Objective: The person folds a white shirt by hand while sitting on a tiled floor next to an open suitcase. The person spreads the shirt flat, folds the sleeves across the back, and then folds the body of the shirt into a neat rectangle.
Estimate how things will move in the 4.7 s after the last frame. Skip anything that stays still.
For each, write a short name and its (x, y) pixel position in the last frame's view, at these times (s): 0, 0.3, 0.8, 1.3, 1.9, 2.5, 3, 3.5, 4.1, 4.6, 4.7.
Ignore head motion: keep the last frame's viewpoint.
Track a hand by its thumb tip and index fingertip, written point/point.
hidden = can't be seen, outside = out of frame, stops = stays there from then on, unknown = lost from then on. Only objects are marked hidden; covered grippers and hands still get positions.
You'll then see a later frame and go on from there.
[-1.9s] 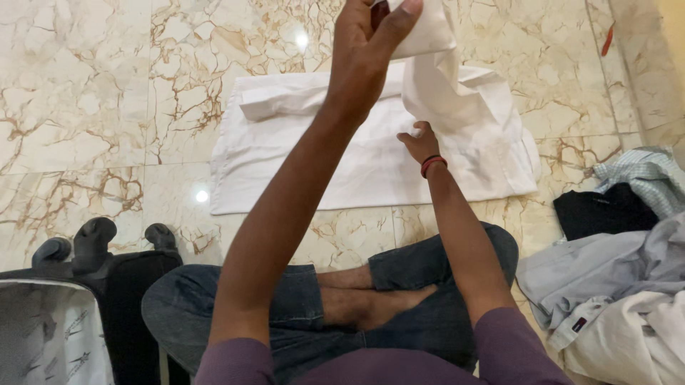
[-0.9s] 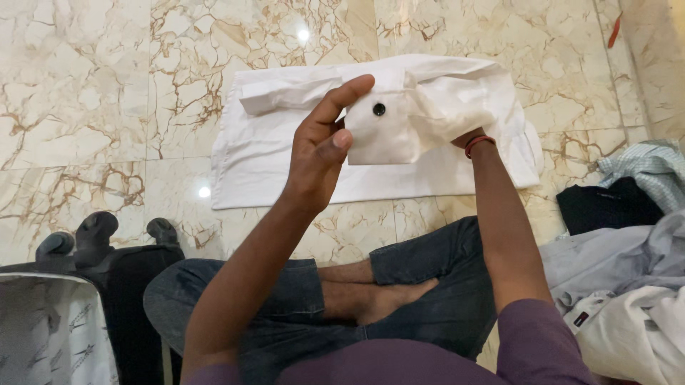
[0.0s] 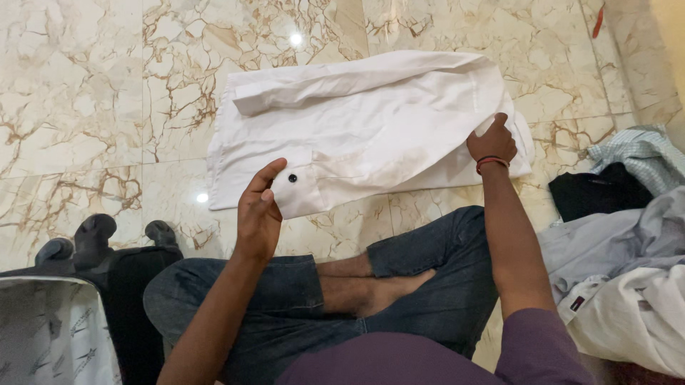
left hand: (272, 193)/(281, 164) (258, 170)/(260, 153) (238, 155)/(241, 141) (207, 134)/(208, 126) (199, 134)/(197, 128) (220, 152)/(210, 142) (217, 156)/(208, 138) (221, 176)/(226, 163) (219, 179)/(218, 156) (272, 179)/(269, 149) (291, 193)/(289, 160)
right hand: (468, 128)/(494, 120) (478, 134)/(480, 133) (474, 152)/(472, 147) (454, 176)/(457, 172) (444, 183)/(447, 181) (438, 183)/(442, 180) (404, 160)/(403, 149) (368, 153)/(386, 126) (369, 153)/(386, 128) (334, 160)/(346, 133) (305, 172)/(312, 144)

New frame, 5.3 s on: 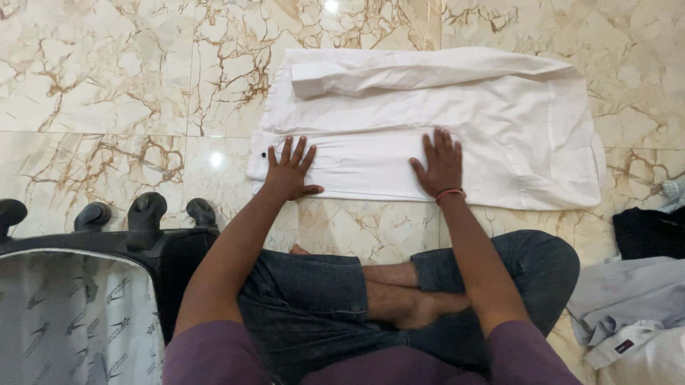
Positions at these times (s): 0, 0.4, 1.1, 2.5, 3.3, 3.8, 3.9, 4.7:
white long-sleeved shirt: (428, 125) (428, 126) (424, 132) (407, 136) (407, 131) (398, 135) stops
left hand: (322, 191)/(313, 147) (318, 184)/(308, 143) (262, 170)/(248, 159) (399, 175)/(395, 155) (387, 184)/(375, 148) (381, 180)/(376, 146) (381, 178)/(377, 145) (385, 183)/(359, 144)
right hand: (412, 159)/(427, 134) (456, 153)/(480, 134) (337, 173)/(351, 144) (415, 156)/(402, 152) (477, 165)/(482, 160) (361, 182)/(371, 151) (360, 183)/(369, 151) (399, 163)/(423, 131)

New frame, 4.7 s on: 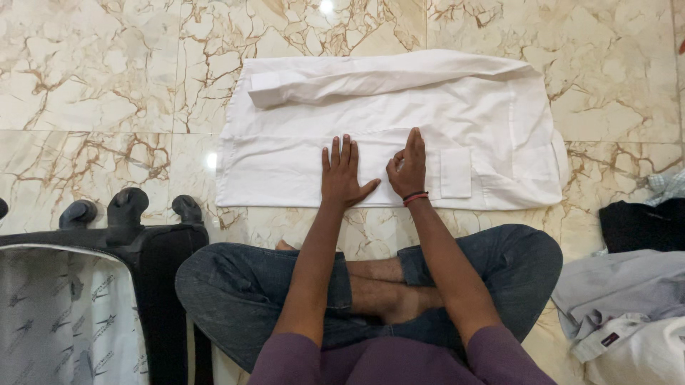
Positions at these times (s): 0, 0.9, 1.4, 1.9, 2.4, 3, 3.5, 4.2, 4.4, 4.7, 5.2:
white long-sleeved shirt: (391, 130) (391, 133) (395, 136) (398, 142) (398, 142) (398, 142) (394, 145) (386, 151) (387, 146) (390, 133) (389, 145)
left hand: (378, 179)/(352, 140) (378, 182)/(349, 142) (371, 186)/(339, 146) (347, 174)/(305, 146) (249, 146)/(236, 154) (176, 130)/(189, 127) (223, 88)/(242, 98) (277, 50)/(306, 68) (354, 50)/(375, 66) (352, 74)/(347, 51) (309, 127)/(294, 112)
right hand: (393, 160)/(416, 127) (398, 162)/(423, 139) (421, 170)/(457, 146) (432, 174)/(471, 152) (474, 161)/(517, 151) (493, 122)/(541, 104) (445, 101)/(480, 73) (356, 126)/(371, 77) (353, 113)/(365, 93) (404, 88)/(401, 86) outside

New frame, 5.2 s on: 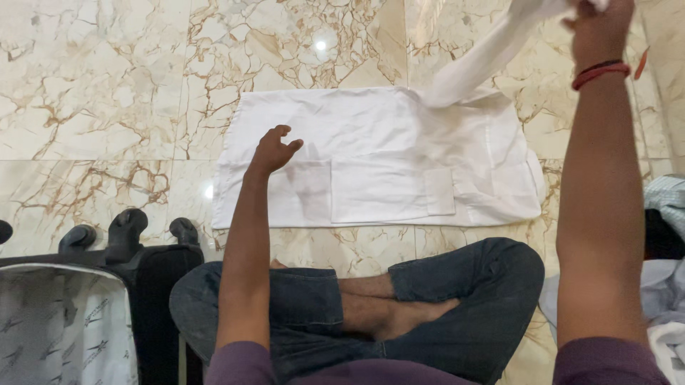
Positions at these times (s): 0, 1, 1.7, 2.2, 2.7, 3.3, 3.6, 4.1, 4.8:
white long-sleeved shirt: (380, 158) (381, 170) (388, 153) (381, 149) (384, 143) (403, 154) (396, 166) (398, 165) (397, 174)
left hand: (301, 142)/(287, 129) (258, 100)/(258, 80) (248, 82)/(249, 79) (244, 92)/(250, 88) (242, 93)/(245, 92) (244, 178)/(249, 177) (243, 203)/(247, 200) (239, 187)/(236, 179) (242, 154)/(237, 158)
right hand: (571, 13)/(566, 6) (479, 89)/(511, 75) (541, 42)/(552, 29) outside (623, 65)/(620, 53) (603, 263)/(606, 252) (599, 308)/(602, 294) (522, 277)/(517, 248) (404, 230)/(400, 216)

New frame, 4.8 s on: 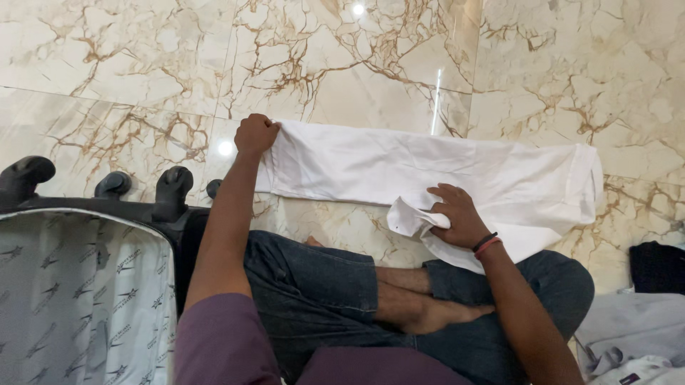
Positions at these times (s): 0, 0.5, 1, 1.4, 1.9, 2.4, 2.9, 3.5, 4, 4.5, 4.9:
white long-sleeved shirt: (430, 171) (429, 170) (432, 169) (435, 171) (441, 173) (444, 176) (441, 179) (427, 165) (430, 159) (429, 156) (426, 154)
left hand: (278, 126)/(272, 128) (258, 126)/(255, 135) (278, 164)/(253, 137) (272, 160)/(256, 139) (282, 176)/(259, 149) (294, 171)/(289, 143) (332, 187)/(330, 159) (376, 160)/(359, 128) (403, 153)/(396, 121) (333, 134)/(305, 106) (311, 127)/(277, 103)
right hand: (433, 231)/(432, 216) (438, 221)/(441, 204) (434, 223)/(432, 205) (434, 224)/(433, 206) (435, 229)/(433, 211) (437, 230)/(436, 212) (437, 255)/(424, 232) (449, 163)/(475, 143) (405, 151)/(415, 125) (476, 146)/(500, 124) (531, 157)/(561, 140)

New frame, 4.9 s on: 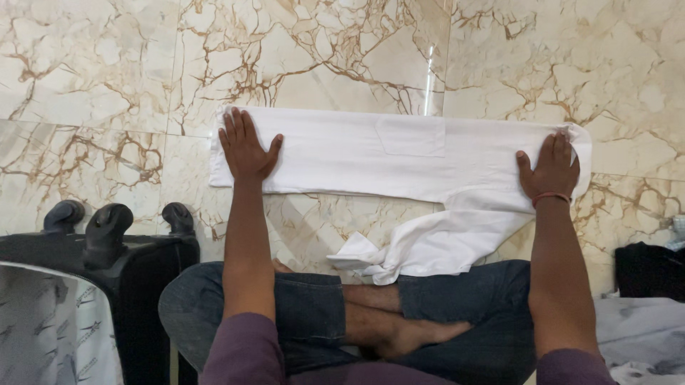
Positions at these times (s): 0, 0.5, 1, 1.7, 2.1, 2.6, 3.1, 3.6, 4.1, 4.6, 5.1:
left hand: (279, 137)/(240, 113) (369, 153)/(355, 121) (320, 134)/(293, 106) (267, 123)/(225, 101) (368, 155)/(356, 119) (356, 156)/(330, 122) (292, 140)/(255, 117) (393, 151)/(390, 120) (334, 138)/(311, 107) (284, 134)/(247, 107) (336, 260)/(340, 227)
right hand: (519, 155)/(553, 135) (406, 154)/(419, 126) (458, 140)/(480, 113) (516, 133)/(559, 116) (385, 151)/(403, 118) (437, 158)/(466, 132) (501, 153)/(538, 141) (390, 144)/(403, 117) (469, 143)/(496, 122) (498, 145)/(533, 125) (480, 190)/(500, 162)

